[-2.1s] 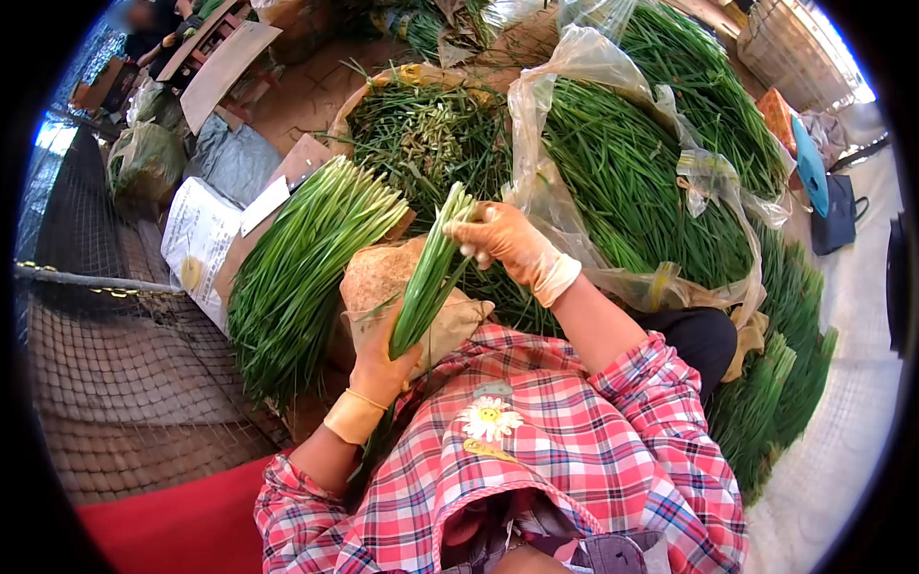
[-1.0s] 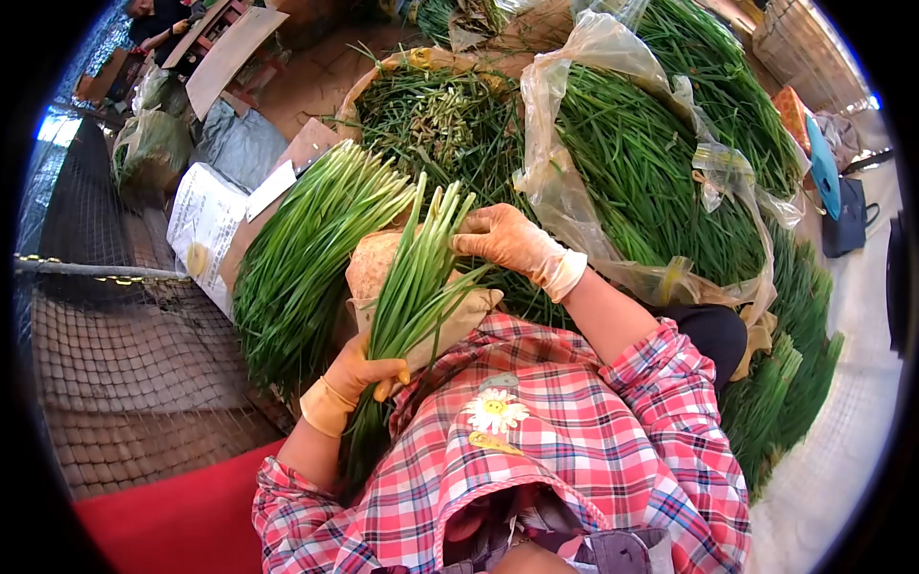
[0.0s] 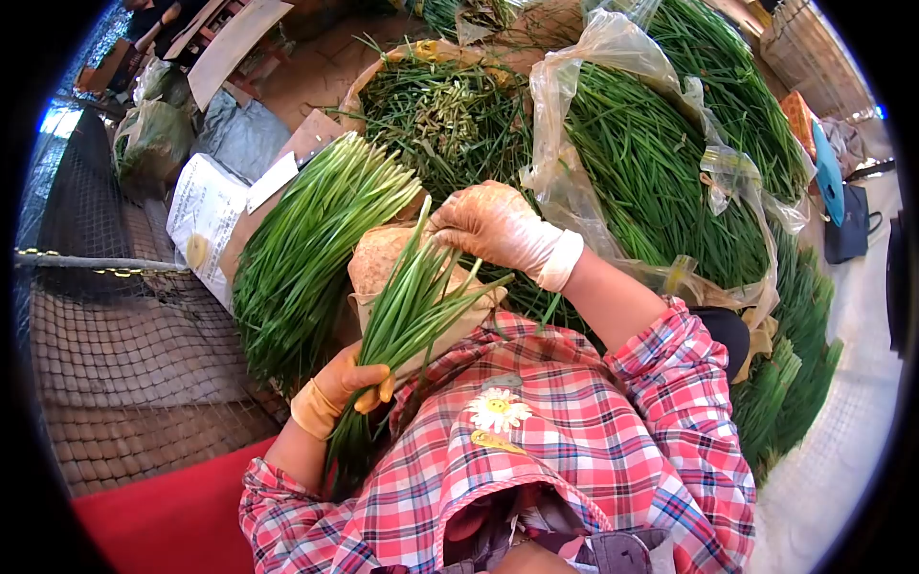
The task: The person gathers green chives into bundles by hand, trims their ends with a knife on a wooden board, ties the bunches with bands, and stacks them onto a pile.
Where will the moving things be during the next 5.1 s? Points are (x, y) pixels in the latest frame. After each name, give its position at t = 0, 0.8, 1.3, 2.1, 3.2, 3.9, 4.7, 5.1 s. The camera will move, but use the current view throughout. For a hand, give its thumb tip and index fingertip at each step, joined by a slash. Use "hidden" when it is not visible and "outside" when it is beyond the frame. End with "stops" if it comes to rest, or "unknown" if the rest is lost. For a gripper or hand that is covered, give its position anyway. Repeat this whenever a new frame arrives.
small bunch of green chives: (398, 323) (425, 317) (513, 188) (297, 254) hidden hidden hidden hidden
left hand: (386, 370)/(395, 374) (409, 360)/(445, 355) (326, 391)/(333, 378) (307, 231)/(288, 195) unknown
right hand: (436, 244)/(434, 227) (475, 262)/(445, 215) (555, 56)/(560, 56) (317, 172)/(322, 182) (365, 177)/(381, 173) (373, 143)/(380, 151) (369, 78)/(371, 86) (576, 99)/(579, 96)

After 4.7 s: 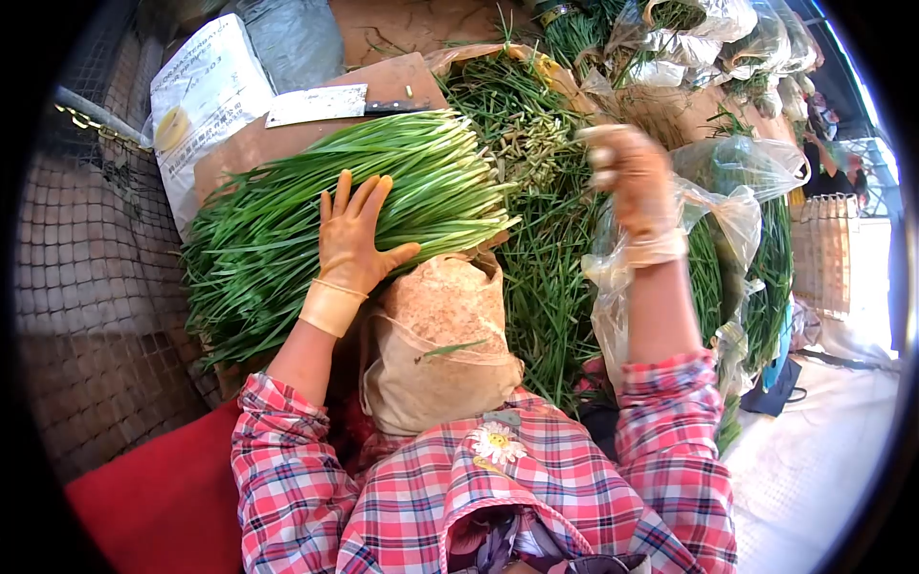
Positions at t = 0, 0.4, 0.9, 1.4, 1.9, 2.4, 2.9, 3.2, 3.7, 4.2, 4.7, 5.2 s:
large bundle of green chives: (342, 222) (342, 222) (342, 222) (342, 222) (344, 208) (335, 196) (340, 197) (336, 200) (340, 181) (333, 189) (334, 189) (326, 195)
red plastic tie band: hidden hidden hidden hidden hidden hidden (368, 268) (371, 267) (376, 265) (381, 263) (372, 242) (373, 197)
right hand: (605, 126)/(594, 132) (704, 266)/(707, 264) (549, 269)/(545, 275) (549, 239)/(552, 243) (477, 237)/(458, 225) (494, 234)/(483, 233) (502, 254)/(503, 251) (530, 252)/(516, 242) (397, 228)/(389, 216) (391, 247)/(374, 246) (429, 237)/(422, 237) (385, 193)/(380, 184)

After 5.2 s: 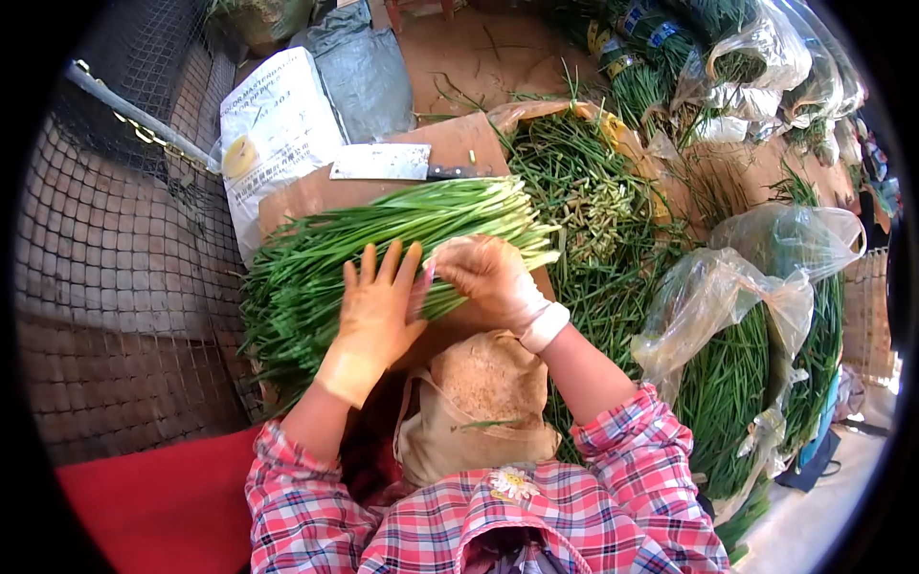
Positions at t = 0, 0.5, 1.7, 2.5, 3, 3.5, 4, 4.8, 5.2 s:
large bundle of green chives: (385, 258) (394, 266) (381, 316) (408, 318) (394, 318) (397, 323) (406, 319) (387, 319) (387, 319)
red plastic tie band: (425, 280) (451, 271) (468, 287) (476, 300) (470, 293) (465, 298) (473, 297) (466, 299) (466, 303)
left hand: (418, 309)/(411, 241) (443, 213)/(437, 202) (438, 281)/(435, 270) (516, 177)/(524, 146) (440, 268)/(443, 264) (408, 255)/(396, 260) (437, 241)/(425, 244) (436, 241)/(435, 235) (437, 242)/(435, 234)
right hand: (438, 277)/(433, 267) (469, 285)/(465, 276) (467, 298)/(475, 284) (466, 299)/(473, 287) (466, 304)/(468, 290) (466, 291)/(470, 281) (472, 291)/(477, 281) (433, 249)/(429, 265) (431, 246)/(432, 263)

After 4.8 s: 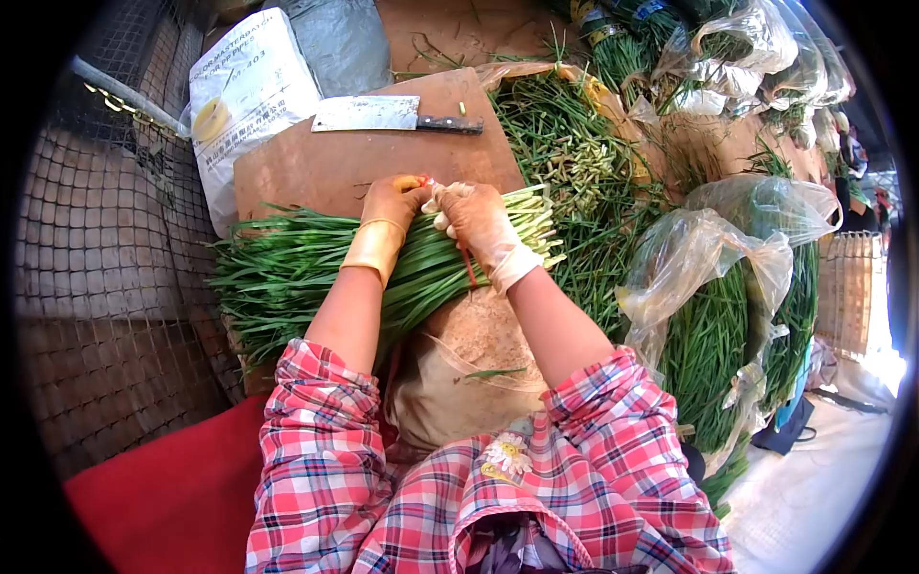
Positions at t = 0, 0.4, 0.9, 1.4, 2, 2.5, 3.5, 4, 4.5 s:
large bundle of green chives: (385, 270) (385, 270) (385, 270) (385, 270) (379, 265) (391, 270) (393, 272) (301, 21) (391, 46)
left hand: (428, 190)/(426, 185) (429, 191)/(425, 184) (425, 195)/(425, 187) (418, 191)/(426, 190) (472, 282)/(476, 278) (449, 308)/(432, 214) (396, 303)/(441, 275) (414, 224)/(385, 154) (439, 209)/(435, 155)
right hand: (433, 193)/(428, 211) (428, 192)/(427, 210) (428, 192)/(428, 211) (421, 195)/(423, 210) (464, 261)/(446, 174) (508, 257)/(505, 225) (418, 262)/(443, 225) (455, 284)/(507, 84) (467, 262)/(466, 185)

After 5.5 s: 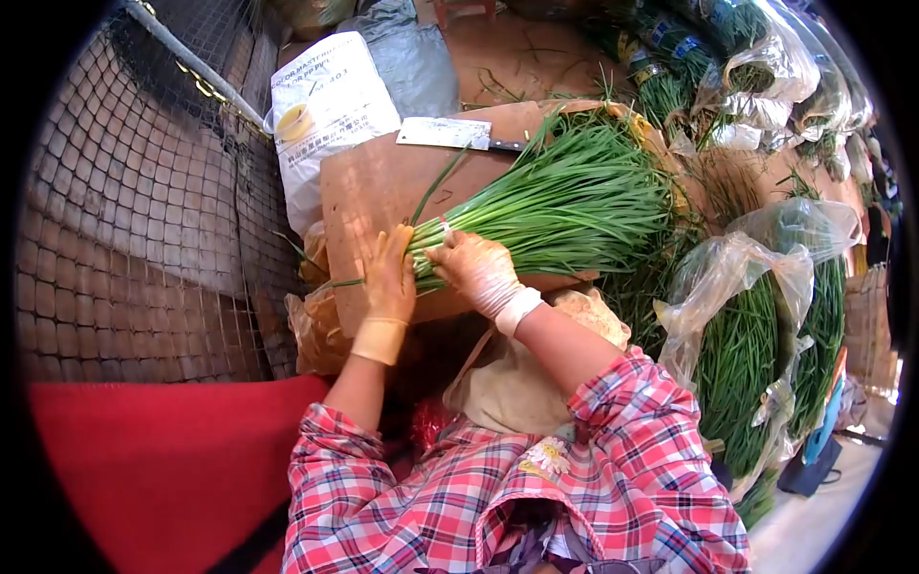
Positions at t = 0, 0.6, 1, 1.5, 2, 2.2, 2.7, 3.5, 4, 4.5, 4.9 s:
large bundle of green chives: (538, 208) (551, 216) (545, 222) (539, 215) (382, 195) (259, 325) (279, 290) (457, 215) (439, 211) (442, 214) (459, 206)
cleaver with black handle: (459, 136) (459, 136) (459, 136) (459, 136) (459, 136) (459, 136) (459, 136) (644, 175) (558, 207) (531, 179) (587, 182)
red plastic tie band: (445, 230) (464, 245) (435, 222) (461, 206) (310, 174) (144, 271) (280, 324) (490, 221) (499, 288) (499, 285) (498, 275)
left hand: (412, 254)/(412, 229) (445, 269)/(433, 207) (472, 266)/(453, 227) (476, 286)/(461, 225) (354, 240)/(352, 163) (193, 303)/(187, 239) (270, 331)/(247, 279) (475, 236)/(477, 149) (520, 218)/(513, 171) (522, 212)/(513, 174) (522, 224)/(511, 155)
right hand: (444, 277)/(440, 253) (469, 271)/(463, 281) (458, 244)/(452, 236) (520, 254)/(488, 178) (433, 242)/(429, 152) (424, 161)/(425, 116) (606, 192)/(604, 185) (649, 239)/(648, 220) (592, 258)/(594, 242) (563, 226)/(563, 229) (597, 227)/(598, 227)

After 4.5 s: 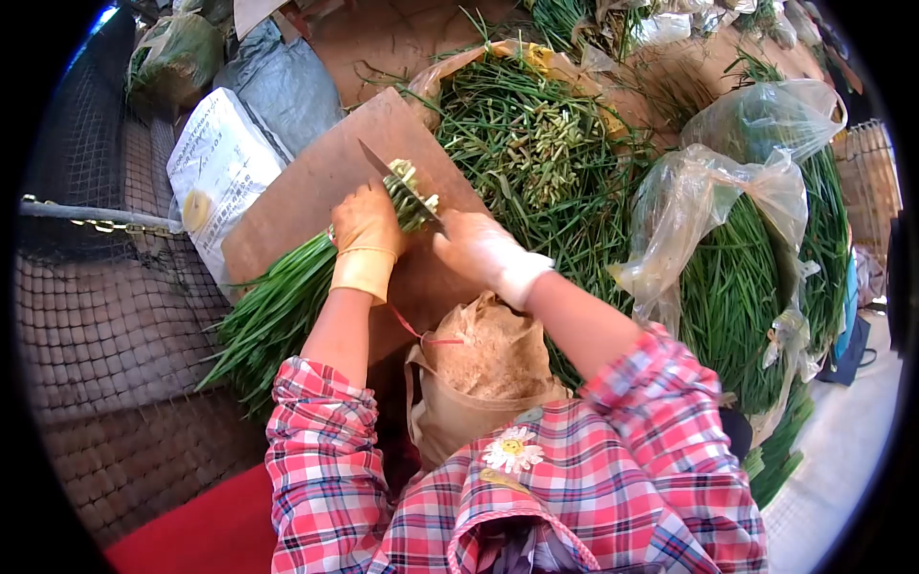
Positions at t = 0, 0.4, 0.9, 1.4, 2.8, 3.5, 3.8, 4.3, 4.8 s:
large bundle of green chives: (316, 276) (324, 264) (322, 296) (392, 349) (593, 474) (560, 462) (553, 448) (573, 559) hidden
cleaver with black handle: (402, 187) (474, 157) (359, 166) (361, 174) (361, 174) (361, 174) (361, 174) hidden hidden
red plastic tie band: (405, 323) (395, 318) (350, 304) (415, 362) hidden (586, 463) (591, 425) (607, 508) hidden
tan wiping cloth: hidden hidden hidden hidden (776, 457) (718, 441) (718, 392) (781, 504) (832, 496)
left hand: (404, 230)/(376, 194) (403, 248)/(361, 177) (356, 310)/(312, 243) (408, 375)/(378, 287) (634, 453)/(675, 415) (587, 465)/(609, 411) (583, 456)/(587, 372) outside/(635, 506) unknown
right hand: (444, 237)/(452, 235) (495, 214)/(501, 209) (403, 173)/(386, 159) (506, 259)/(508, 256) (725, 503)/(749, 480) (739, 416)/(736, 396) (721, 398)/(729, 370) (812, 515)/(858, 447) unknown

